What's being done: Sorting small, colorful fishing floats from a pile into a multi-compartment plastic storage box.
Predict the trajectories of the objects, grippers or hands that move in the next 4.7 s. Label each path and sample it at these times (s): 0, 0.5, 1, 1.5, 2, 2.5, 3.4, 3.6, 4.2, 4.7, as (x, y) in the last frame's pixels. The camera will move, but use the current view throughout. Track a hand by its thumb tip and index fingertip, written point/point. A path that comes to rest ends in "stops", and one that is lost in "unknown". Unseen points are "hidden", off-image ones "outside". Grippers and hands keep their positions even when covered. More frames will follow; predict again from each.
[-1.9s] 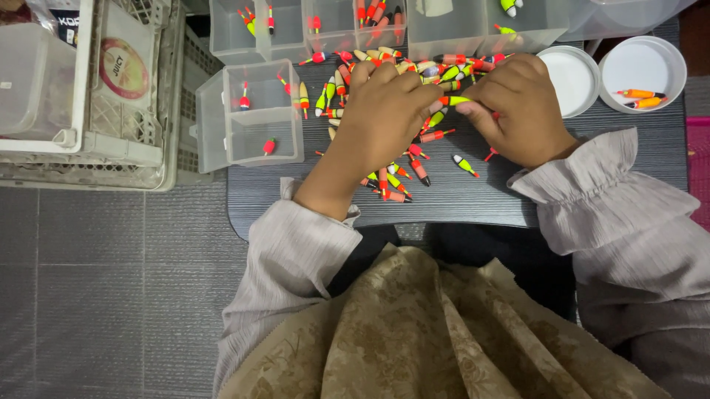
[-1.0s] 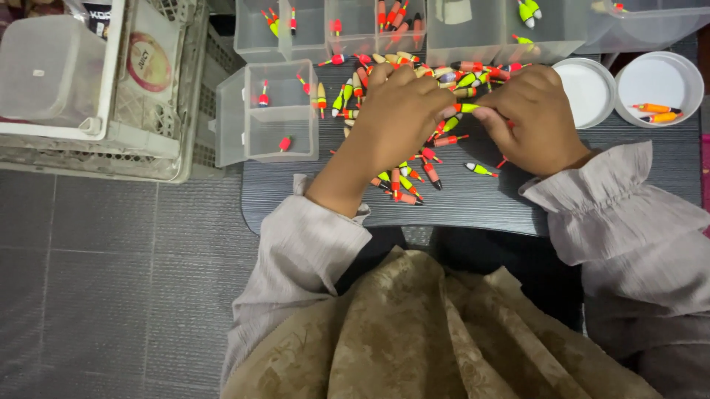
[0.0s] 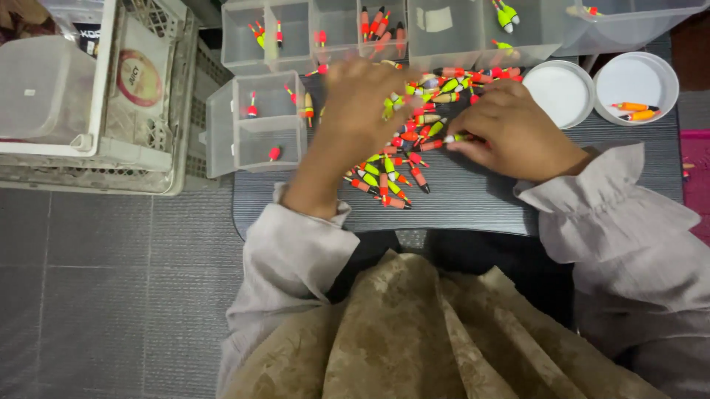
yellow and white float: (455, 139) (448, 115) (453, 111) (454, 112) (450, 112) (453, 111) (455, 109) (456, 108) (476, 82) (502, 27)
left hand: (419, 101)/(421, 76) (435, 121)/(431, 116) (445, 114)/(436, 120) (447, 114)/(446, 111) (445, 116)/(445, 110) (445, 113)/(444, 111) (449, 113)/(447, 104) (450, 113)/(450, 103) (455, 118)/(448, 80) (432, 145)/(426, 136)
right hand: (447, 148)/(452, 137) (458, 118)/(457, 109) (465, 113)/(464, 115) (464, 115)/(464, 116) (464, 114)/(462, 116) (467, 112)/(465, 118) (461, 115)/(464, 117) (461, 114)/(464, 115) (484, 91)/(491, 113) (451, 151)/(452, 135)

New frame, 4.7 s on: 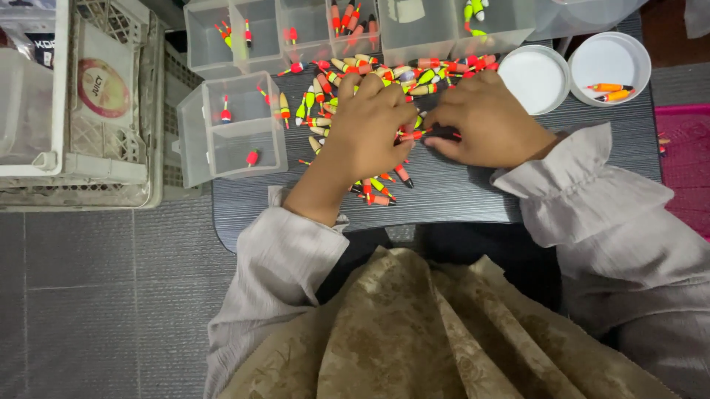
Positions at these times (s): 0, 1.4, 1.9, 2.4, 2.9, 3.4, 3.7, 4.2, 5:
salmon float with black tip: (413, 135) (423, 104) (425, 99) (424, 97) (428, 95) (426, 94) (428, 94) (344, 23) hidden
left hand: (410, 139)/(404, 130) (417, 106)/(419, 104) (415, 97)/(418, 99) (416, 98)/(416, 97) (420, 96)/(414, 92) (415, 97)/(409, 94) (414, 97)/(410, 96) (341, 45)/(328, 6) (392, 94)/(393, 103)
right hand: (430, 144)/(430, 127) (441, 106)/(442, 110) (442, 102)/(445, 106) (442, 101)/(445, 104) (442, 99)/(446, 99) (444, 97)/(446, 97) (443, 96)/(445, 97) (440, 101)/(437, 76) (444, 132)/(443, 109)

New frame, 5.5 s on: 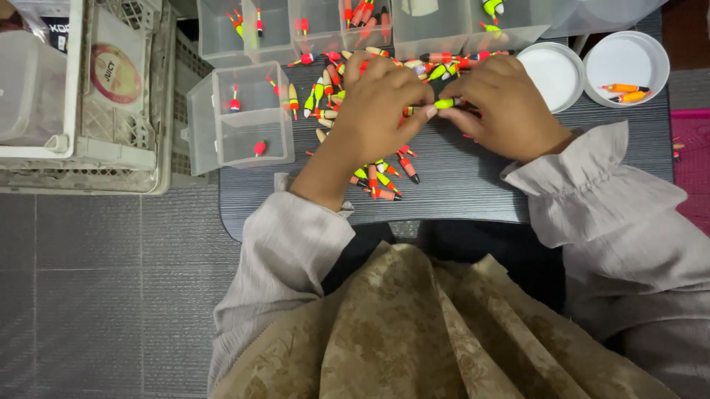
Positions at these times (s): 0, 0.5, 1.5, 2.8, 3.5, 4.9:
yellow and white float: (446, 103) (444, 97) (443, 96) (443, 96) (441, 94) (494, 21)
left hand: (430, 108)/(426, 108) (418, 98)/(423, 104) (424, 95)/(424, 100) (421, 92)/(424, 101) (421, 91)/(422, 100) (422, 99)/(418, 107)
right hand: (439, 111)/(445, 100) (435, 113)/(447, 84) (439, 106)/(449, 87) (440, 110)/(456, 84) (440, 103)/(452, 90) (446, 100)/(445, 88)

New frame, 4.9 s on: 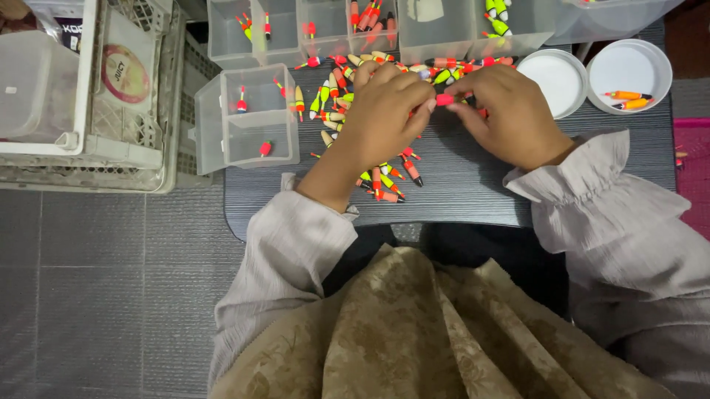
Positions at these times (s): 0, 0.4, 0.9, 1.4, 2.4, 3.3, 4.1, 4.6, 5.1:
pink oval float: (445, 100) (446, 98) (449, 98) (448, 99) (446, 99) (408, 85) (253, 149) stops
left hand: (427, 102)/(423, 110) (429, 99)/(427, 105) (435, 99)/(434, 103) (431, 97)/(432, 102) (429, 95)/(429, 104) (375, 84)/(390, 83) (458, 90)/(456, 68) (443, 92)/(446, 79) (441, 86)/(442, 83)
right hand: (451, 104)/(450, 91) (448, 106)/(455, 91) (450, 108)/(453, 89) (449, 108)/(455, 93) (449, 110)/(457, 97) (462, 91)/(471, 85) (459, 99)/(460, 79) (456, 88)/(467, 73) (458, 89)/(466, 66)

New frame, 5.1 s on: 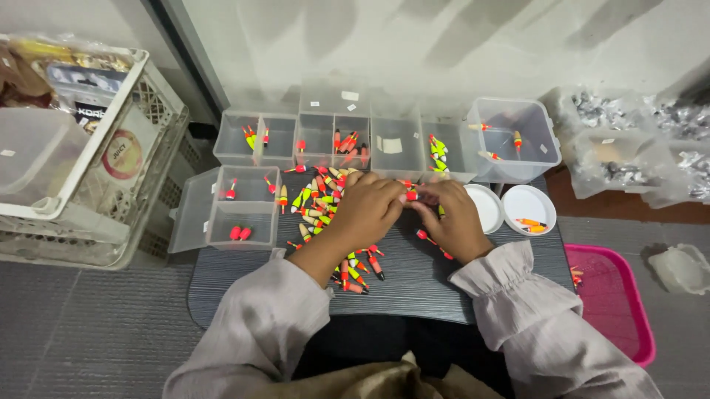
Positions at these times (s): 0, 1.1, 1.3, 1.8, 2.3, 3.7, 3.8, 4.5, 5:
round red and white float: (412, 196) (411, 198) (412, 198) (411, 197) (413, 197) (412, 195) (412, 195) (412, 200) (340, 198)
left hand: (401, 201)/(401, 199) (401, 198)/(401, 196) (403, 198)/(401, 197) (403, 198)/(400, 196) (403, 199)/(401, 197) (403, 198)/(401, 194) (405, 198)/(402, 194) (402, 204)/(402, 204) (242, 168)/(248, 177)
right hand: (413, 205)/(418, 190) (412, 206)/(418, 189) (414, 203)/(417, 193) (413, 205)/(415, 190) (413, 202)/(417, 190) (414, 200)/(415, 190) (412, 201)/(417, 185) (419, 200)/(421, 211) (408, 200)/(410, 197)

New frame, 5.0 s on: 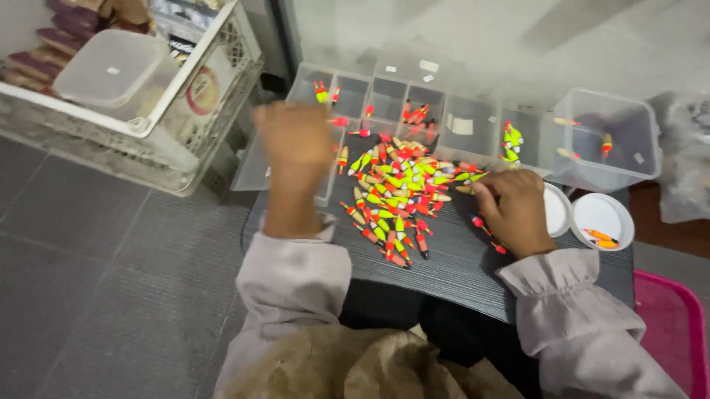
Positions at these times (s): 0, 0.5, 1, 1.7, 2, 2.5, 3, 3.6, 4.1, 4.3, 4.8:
round red and white float: (404, 169) (333, 153) stops
round pink-red float with stem: (341, 122) hidden hidden (464, 178) (475, 185) stops
left hand: (317, 120)/(320, 130) (373, 138)/(371, 134) (370, 142)/(371, 144) (458, 181)/(468, 171) (464, 187)/(465, 183) (465, 186)/(467, 181) (467, 185)/(466, 182) (467, 186)/(463, 185) (468, 186)/(462, 185) (469, 186)/(463, 185) (470, 179)/(460, 192)

